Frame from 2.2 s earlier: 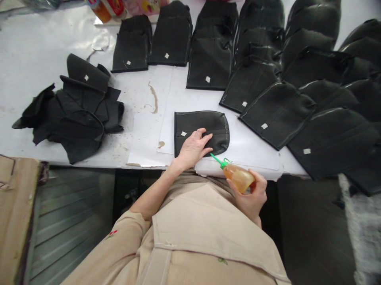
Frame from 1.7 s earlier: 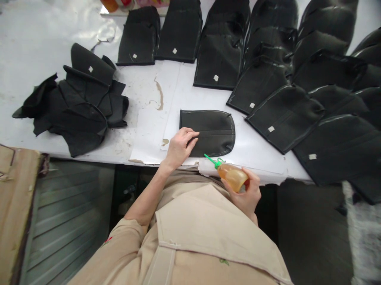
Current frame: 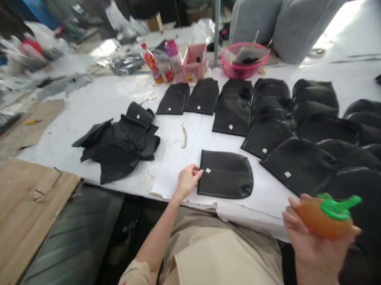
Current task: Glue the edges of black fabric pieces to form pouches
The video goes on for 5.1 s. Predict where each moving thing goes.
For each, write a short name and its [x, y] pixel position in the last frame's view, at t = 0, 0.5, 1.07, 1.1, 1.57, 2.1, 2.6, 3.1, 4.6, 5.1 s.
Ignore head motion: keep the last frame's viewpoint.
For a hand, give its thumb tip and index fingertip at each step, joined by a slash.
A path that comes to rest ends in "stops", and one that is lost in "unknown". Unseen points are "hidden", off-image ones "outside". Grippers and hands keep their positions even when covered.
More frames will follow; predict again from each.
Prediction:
amber glue bottle with green nozzle: [324, 217] [303, 198] [301, 198] [300, 198] [300, 200] [300, 197] [294, 197] [288, 197] [272, 195] [265, 190]
black fabric pouch piece: [226, 174] [215, 174] [192, 89] [192, 88] [197, 99] [201, 103] [201, 106] stops
black fabric pouch piece: hidden hidden hidden hidden hidden hidden hidden hidden [223, 182] [236, 194]
left hand: [203, 170]/[200, 171] [194, 167]/[198, 163] [181, 93]/[183, 86] [182, 91]/[183, 84] [191, 107]/[191, 104] [197, 114]/[195, 114] [200, 127]/[198, 126] [160, 148]/[159, 144] [199, 195]/[211, 182] [219, 201]/[232, 197]
right hand: [348, 219]/[305, 195] [322, 199]/[300, 188] [322, 197]/[293, 186] [321, 197]/[293, 186] [320, 200]/[292, 188] [319, 197]/[290, 185] unknown

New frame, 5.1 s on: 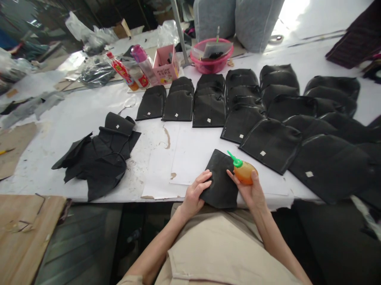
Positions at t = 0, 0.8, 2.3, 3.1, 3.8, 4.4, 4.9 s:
amber glue bottle with green nozzle: [244, 172] [243, 171] [266, 180] [263, 181] [263, 180] [259, 175] [227, 154]
black fabric pouch piece: [219, 180] [216, 180] [213, 173] [214, 171] [211, 169] [205, 167] [204, 167]
left hand: [205, 190]/[214, 184] [210, 210]/[209, 193] [209, 123]/[208, 124] [210, 161]/[212, 155] [187, 156]/[191, 155] [204, 145]/[205, 145] [213, 198]/[213, 203]
right hand: [253, 168]/[245, 165] [252, 168]/[245, 165] [278, 179]/[270, 174] [272, 178]/[264, 174] [274, 179]/[265, 174] [268, 173]/[261, 169] [230, 150]/[224, 147]

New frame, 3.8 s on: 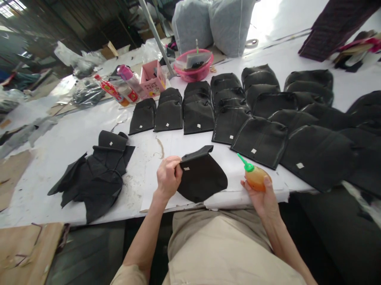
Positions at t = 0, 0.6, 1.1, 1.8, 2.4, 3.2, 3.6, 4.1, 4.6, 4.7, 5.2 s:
amber glue bottle with green nozzle: [256, 178] [251, 173] [217, 157] [213, 155] [210, 153] [205, 150] [231, 150] [225, 150] [221, 147] stops
black fabric pouch piece: [201, 175] [199, 173] [197, 172] [196, 173] [193, 171] [191, 171] [192, 171] [195, 171] stops
left hand: [178, 165]/[181, 163] [196, 151]/[198, 150] [209, 203]/[211, 208] [215, 192]/[218, 191] [192, 192]/[184, 199] [184, 200]/[183, 201] [189, 168]/[192, 165] [203, 162]/[202, 153] stops
right hand: [265, 175]/[257, 172] [258, 171]/[252, 167] [219, 153]/[214, 151] [216, 152]/[211, 150] [212, 149]/[208, 148] [208, 146]/[205, 146] [228, 150]/[234, 146] [218, 154]/[230, 142] [214, 151]/[224, 138] [213, 151]/[223, 138] [212, 151]/[221, 138]

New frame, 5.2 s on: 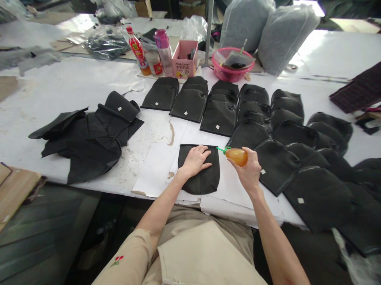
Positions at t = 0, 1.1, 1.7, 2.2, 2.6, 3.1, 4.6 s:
amber glue bottle with green nozzle: [236, 156] [239, 167] [243, 179] [246, 189] [245, 193] [246, 201] [248, 204]
left hand: [211, 163]/[210, 152] [210, 163]/[210, 152] [210, 164]/[210, 152] [210, 163]/[210, 152] [212, 183]/[215, 172] [210, 187]/[212, 181] [210, 186]/[212, 181]
right hand: [229, 158]/[241, 148] [231, 167]/[245, 158] [235, 181]/[249, 171] [237, 190]/[252, 180] [237, 194]/[252, 184] [238, 203]/[253, 192] [242, 209]/[253, 195]

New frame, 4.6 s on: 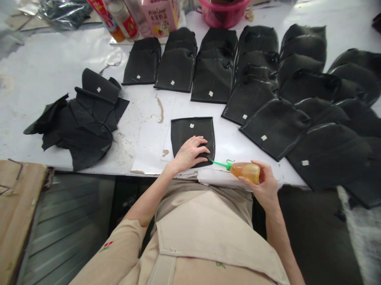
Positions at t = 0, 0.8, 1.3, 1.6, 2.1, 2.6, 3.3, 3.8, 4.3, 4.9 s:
amber glue bottle with green nozzle: [245, 172] [251, 172] [248, 172] [247, 173] [247, 172] [243, 174] [238, 177] [232, 179] [229, 180] [223, 178]
left hand: [206, 159]/[208, 154] [215, 149]/[212, 145] [215, 149]/[212, 144] [215, 149]/[212, 144] [214, 149]/[212, 144] [215, 147]/[213, 142] [204, 159]/[206, 150] [203, 158]/[206, 149] [198, 159]/[203, 151] [198, 157]/[204, 150]
right hand: [239, 176]/[251, 162] [242, 173]/[260, 164] [237, 174]/[257, 166] [236, 174]/[256, 165] [237, 174]/[257, 165] [234, 176]/[251, 166] [230, 180]/[247, 168] [223, 183]/[240, 170] [221, 184]/[236, 171] [215, 183]/[229, 170]

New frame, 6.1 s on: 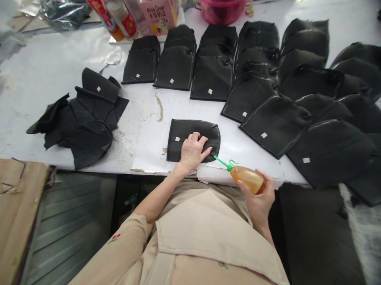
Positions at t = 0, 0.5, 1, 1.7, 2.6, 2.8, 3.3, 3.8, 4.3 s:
amber glue bottle with green nozzle: [246, 178] [237, 176] [241, 179] [240, 179] [229, 179] [225, 180] [214, 177] [202, 174] [195, 172]
left hand: [210, 147]/[206, 141] [209, 151]/[207, 141] [208, 152]/[206, 141] [209, 151]/[206, 141] [204, 153]/[204, 143] [205, 153]/[204, 143] [178, 145]/[179, 143] [171, 149]/[170, 145] [171, 149]/[170, 145]
right hand: [238, 179]/[256, 171] [227, 179]/[247, 169] [230, 180]/[251, 172] [230, 181]/[251, 171] [220, 184]/[238, 172] [216, 183]/[233, 171] [207, 182]/[220, 168] [197, 180]/[207, 165] [191, 177]/[198, 161]

